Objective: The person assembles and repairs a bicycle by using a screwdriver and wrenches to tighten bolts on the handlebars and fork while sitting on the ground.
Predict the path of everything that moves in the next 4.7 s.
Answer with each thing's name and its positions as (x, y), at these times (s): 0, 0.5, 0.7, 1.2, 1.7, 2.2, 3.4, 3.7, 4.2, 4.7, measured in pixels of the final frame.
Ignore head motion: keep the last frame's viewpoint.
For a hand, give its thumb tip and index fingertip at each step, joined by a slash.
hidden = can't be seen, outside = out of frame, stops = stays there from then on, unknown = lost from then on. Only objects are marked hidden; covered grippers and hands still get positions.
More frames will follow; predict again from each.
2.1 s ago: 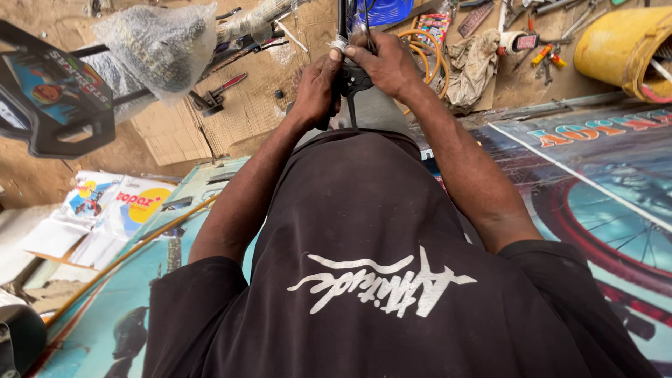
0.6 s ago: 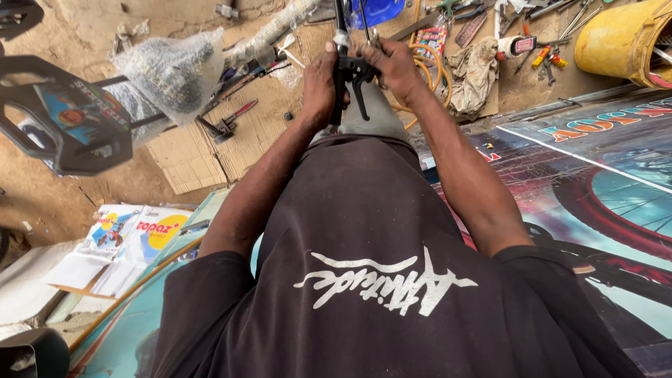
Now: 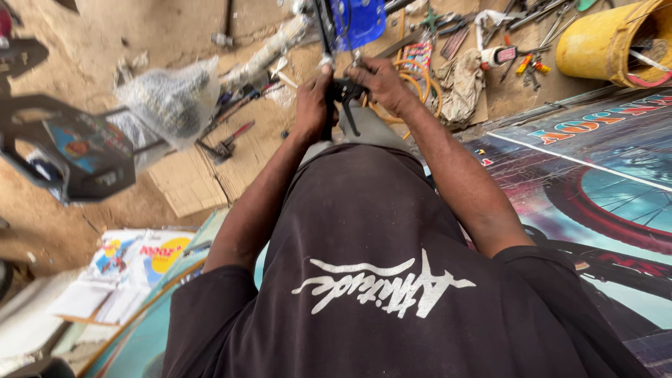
child's bicycle with blue basket: (257, 65) (273, 54) (279, 43) (299, 23) outside outside (338, 2) (301, 31) (278, 18) outside
small metal socket wrench: (358, 61) (410, 77) (428, 100) (450, 99) (467, 63) outside outside outside outside hidden
left hand: (324, 66)/(336, 89) (342, 59)/(341, 78) (349, 32)/(350, 58) outside/(365, 19) outside outside (73, 187)/(72, 195) (89, 158)/(90, 167) (90, 154)/(95, 159) (115, 140)/(111, 140)
right hand: (349, 69)/(350, 78) (400, 88)/(398, 96) (420, 106)/(424, 109) (443, 106)/(445, 107) (463, 65)/(459, 64) outside outside outside outside outside

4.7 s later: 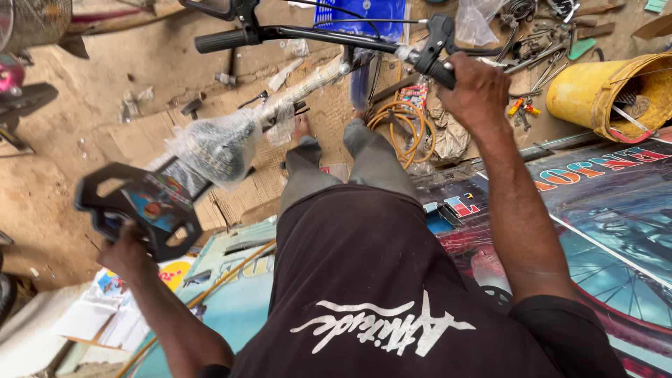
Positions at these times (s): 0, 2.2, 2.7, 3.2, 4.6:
child's bicycle with blue basket: (289, 97) outside outside outside outside
left hand: (132, 221)/(128, 220) outside outside outside outside
right hand: (441, 76)/(453, 65) outside unknown

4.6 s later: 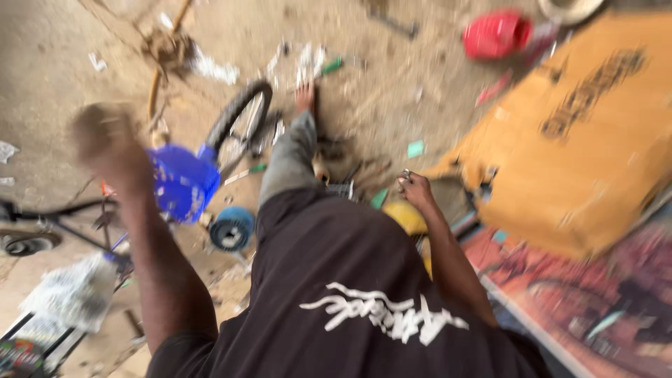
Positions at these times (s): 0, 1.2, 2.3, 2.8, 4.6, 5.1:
small metal socket wrench: (405, 178) outside outside outside outside outside
left hand: (123, 109)/(109, 104) outside outside outside outside outside
right hand: (400, 176)/(396, 175) outside outside outside outside outside

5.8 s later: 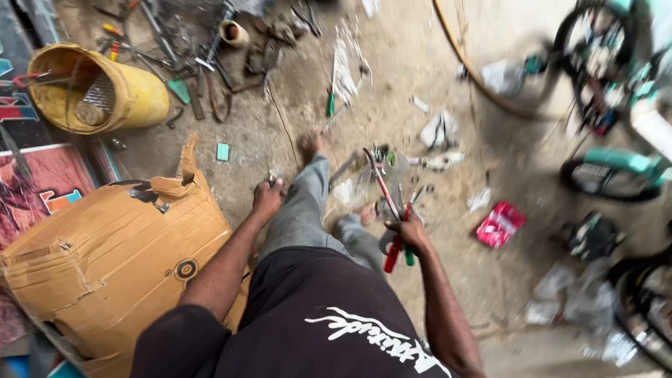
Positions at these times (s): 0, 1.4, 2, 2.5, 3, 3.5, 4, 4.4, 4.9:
small metal socket wrench: (274, 178) outside hidden hidden hidden hidden hidden hidden hidden
long red screwdriver: (397, 244) outside outside outside outside outside outside outside outside
bunch of tools (green screwdriver, red pliers, spanner): (391, 205) outside outside outside outside hidden hidden hidden hidden
left hand: (282, 181)/(283, 191) outside outside outside outside outside outside outside outside
right hand: (389, 225)/(396, 230) outside outside outside outside outside outside outside outside

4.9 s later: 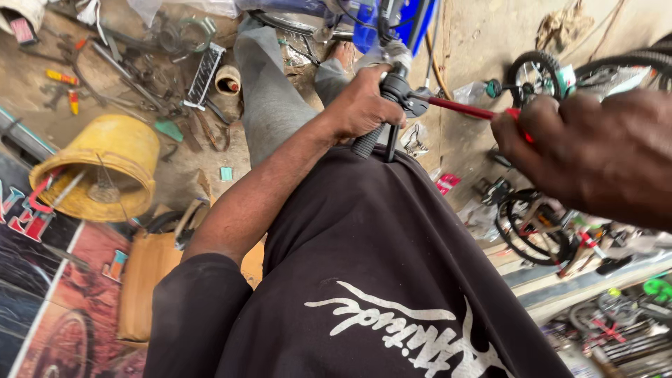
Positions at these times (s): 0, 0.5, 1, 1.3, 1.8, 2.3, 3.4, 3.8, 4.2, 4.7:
child's bicycle with blue basket: (373, 31) (369, 32) (369, 33) (368, 30) (383, 28) (368, 18) (376, 24) (389, 27) stops
long red screwdriver: (488, 113) (491, 110) (504, 104) (513, 104) (490, 115) (491, 109) (516, 113) (505, 113) (507, 115) (508, 109)
left hand: (401, 121)/(404, 82) (401, 119)/(405, 89) (397, 118)/(405, 77) (399, 118)/(403, 75) (402, 115)/(398, 96) (400, 116)/(400, 89) (390, 117)/(383, 98) (386, 123)/(392, 97) (395, 117)/(391, 93) (399, 116)/(390, 101)
right hand: (539, 144)/(507, 109) (526, 137)/(517, 118) (554, 133)/(521, 108) (538, 133)/(543, 97) (531, 148)/(501, 117) (514, 156)/(510, 127) (554, 150)/(547, 111) (555, 146)/(534, 115) (549, 142)/(529, 113) (555, 144)/(527, 105)

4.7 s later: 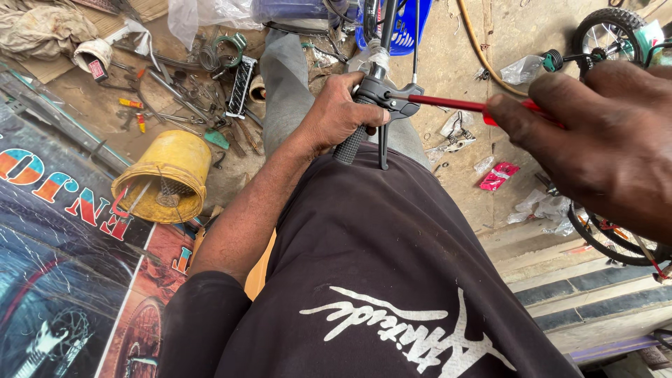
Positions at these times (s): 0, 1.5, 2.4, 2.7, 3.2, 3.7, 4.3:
child's bicycle with blue basket: (362, 23) (335, 19) (337, 16) (334, 16) (331, 45) (384, 93) (319, 85)
long red screwdriver: (478, 107) (479, 97) (481, 108) (469, 104) (546, 122) (522, 102) (444, 138)
left hand: (381, 119)/(377, 103) (383, 117)/(385, 103) (383, 119)/(390, 93) (380, 116)/(385, 95) (383, 111)/(380, 93) (429, 104)/(378, 75) (276, 110)/(245, 68)
right hand: (536, 144)/(499, 102) (518, 121)/(531, 56) (542, 159)/(491, 113) (531, 152)/(483, 103) (577, 157)/(563, 115) (519, 127)/(520, 101) (455, 159)/(455, 136)

